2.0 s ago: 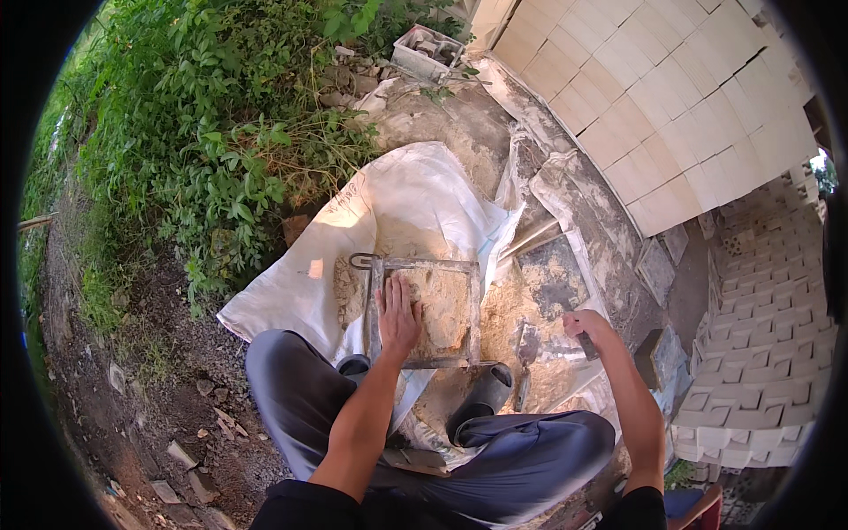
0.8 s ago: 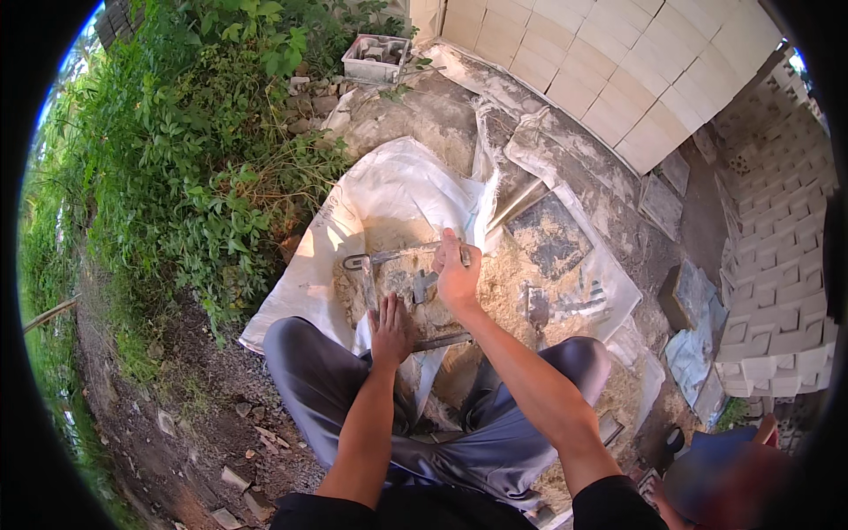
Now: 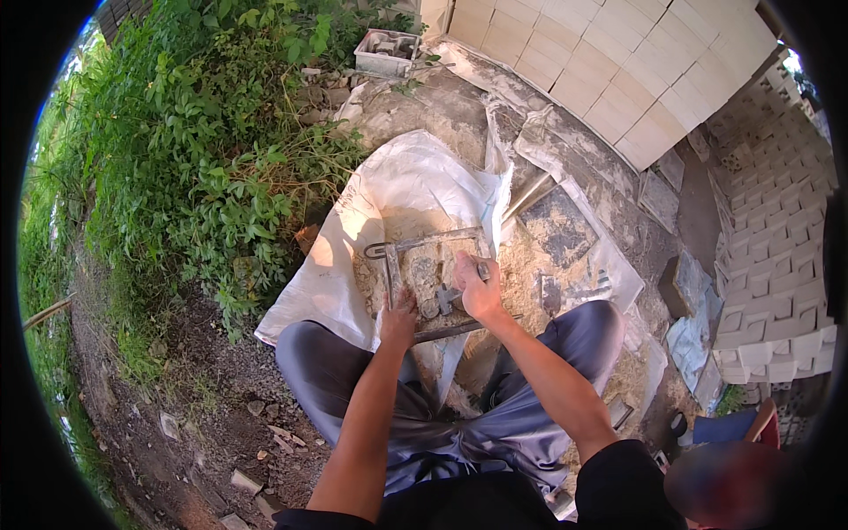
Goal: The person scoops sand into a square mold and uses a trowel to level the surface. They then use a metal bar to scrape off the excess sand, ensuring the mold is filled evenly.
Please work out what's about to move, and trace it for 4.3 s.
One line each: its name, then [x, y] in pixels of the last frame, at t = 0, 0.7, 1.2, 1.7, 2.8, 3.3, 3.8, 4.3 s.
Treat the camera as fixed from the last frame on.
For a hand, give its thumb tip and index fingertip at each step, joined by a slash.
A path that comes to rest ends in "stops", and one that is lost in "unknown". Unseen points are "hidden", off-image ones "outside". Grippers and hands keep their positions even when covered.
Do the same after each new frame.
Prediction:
flat-headed metal tamping tool: [457, 290] [479, 291] [473, 305] [470, 302] [482, 299] [484, 297] [475, 300] [475, 311]
left hand: [410, 342]/[415, 302] [408, 346]/[411, 304] [414, 343]/[419, 292] [410, 346]/[417, 289] [413, 346]/[417, 289] [411, 344]/[415, 288] [413, 341]/[418, 288] [413, 330]/[421, 282]
right hand: [464, 245]/[468, 277] [481, 248]/[485, 279] [479, 266]/[483, 290] [479, 263]/[482, 290] [496, 254]/[499, 277] [485, 256]/[487, 282] [478, 264]/[480, 284] [492, 281]/[489, 304]

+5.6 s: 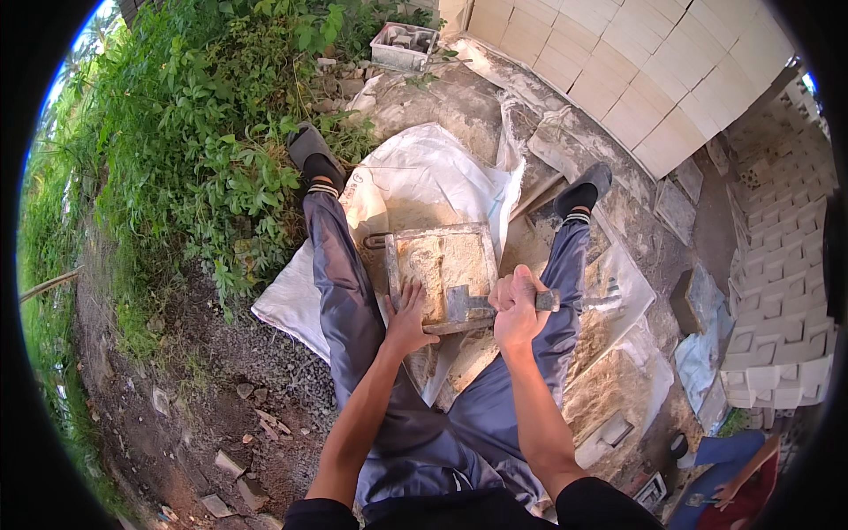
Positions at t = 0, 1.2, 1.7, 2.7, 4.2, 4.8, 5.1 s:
flat-headed metal tamping tool: [488, 303] [478, 268] [465, 283] [488, 286] [501, 317] [477, 302] [446, 310]
left hand: [435, 342]/[421, 287] [413, 330]/[421, 265] unknown
right hand: [517, 269]/[507, 296] [501, 226]/[501, 253] [483, 252]/[480, 281] [547, 250]/[521, 277] [522, 278]/[521, 310] [504, 265]/[504, 304] [463, 272]/[472, 306]

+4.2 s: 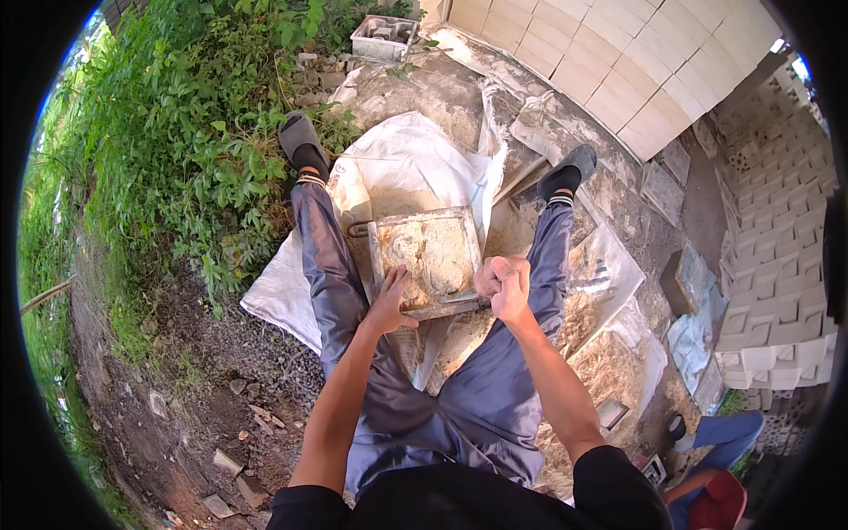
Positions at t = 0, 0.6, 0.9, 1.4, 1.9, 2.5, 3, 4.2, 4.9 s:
flat-headed metal tamping tool: [482, 298] [455, 283] [425, 292] [424, 291] [387, 302] [407, 304] [432, 300] [474, 296] [497, 290]
left hand: [415, 326]/[410, 271] [390, 326]/[385, 268] [390, 324]/[386, 266] [390, 323]/[386, 266] [385, 318]/[390, 272] [377, 313]/[386, 268] [385, 318]/[384, 264] [422, 327]/[399, 269] [419, 329]/[396, 271]
right hand: [502, 258]/[503, 292] [480, 244]/[483, 284] [440, 253]/[452, 288] [436, 244]/[445, 284] [387, 249]/[400, 283] [411, 260]/[420, 294] [438, 262]/[440, 292] [529, 264]/[505, 295] [533, 257]/[510, 290]

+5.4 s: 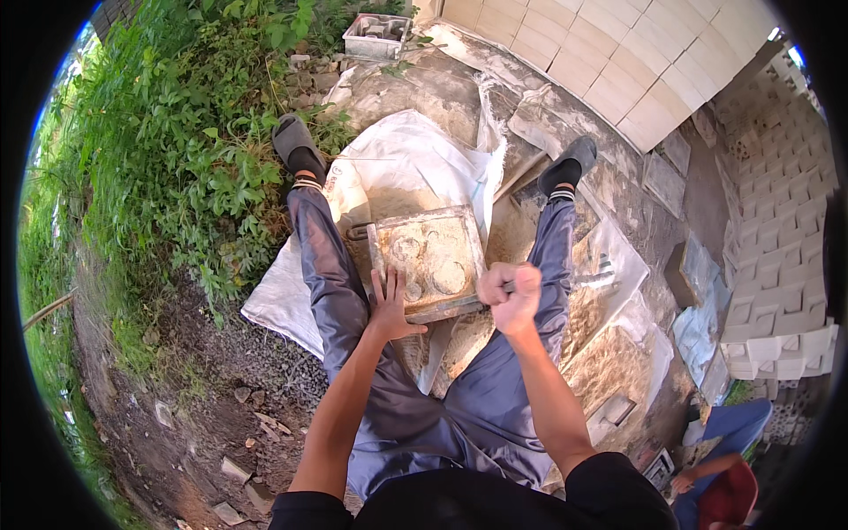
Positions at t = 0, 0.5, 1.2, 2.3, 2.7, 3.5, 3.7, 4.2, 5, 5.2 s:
flat-headed metal tamping tool: [482, 299] [454, 289] [449, 286] [507, 284] [470, 263] [432, 254] [420, 266] [413, 287] [388, 290] [395, 283]
left hand: [426, 332]/[400, 274] [410, 329]/[390, 268] [391, 287]/[380, 253] [416, 288]/[374, 257] [401, 275]/[375, 255] [386, 266]/[374, 255] [384, 265]/[375, 254] unknown
right hand: [521, 268]/[501, 301] [493, 242]/[481, 279] [491, 235]/[476, 279] [566, 253]/[534, 290] [523, 198]/[504, 251] [487, 188]/[468, 245] [463, 212]/[454, 259] [449, 253]/[447, 289] [417, 253]/[422, 290] [426, 236]/[423, 282]

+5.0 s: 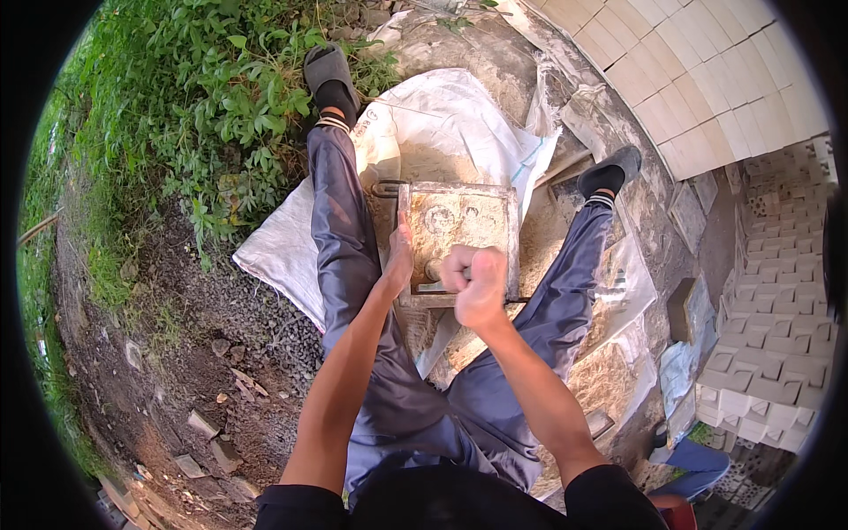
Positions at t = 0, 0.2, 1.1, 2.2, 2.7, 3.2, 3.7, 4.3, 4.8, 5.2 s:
flat-headed metal tamping tool: [443, 285] [456, 279] [504, 285] [563, 294] [544, 303] [531, 276] [574, 264] [582, 234] [575, 230] [572, 226]
right hand: [499, 253]/[477, 288] [518, 235]/[482, 281] [570, 246]/[526, 286] [622, 281]/[575, 303] [610, 295]/[565, 313] [595, 264]/[554, 281] [656, 273]/[620, 275] [640, 196]/[601, 212] [634, 186]/[597, 207] [633, 184]/[598, 207]

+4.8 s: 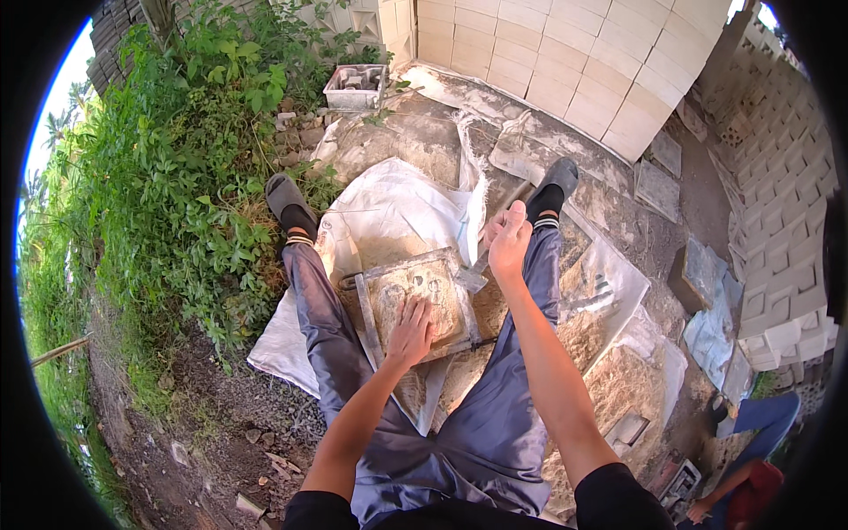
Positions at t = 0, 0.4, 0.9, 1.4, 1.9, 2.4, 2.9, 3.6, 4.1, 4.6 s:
left hand: [433, 323]/[428, 300] [457, 315]/[451, 295] [416, 310]/[411, 286] [418, 337]/[416, 315] [407, 337]/[409, 315] [403, 344]/[394, 319] [412, 346]/[394, 325] [448, 330]/[436, 305] [453, 321]/[451, 299] [454, 335]/[455, 322]
right hand: [521, 202]/[499, 235] [518, 201]/[499, 235] [510, 197]/[494, 234] [503, 200]/[490, 236] [502, 200]/[488, 235] [505, 202]/[491, 237] [505, 195]/[491, 232] [499, 201]/[487, 236] stops

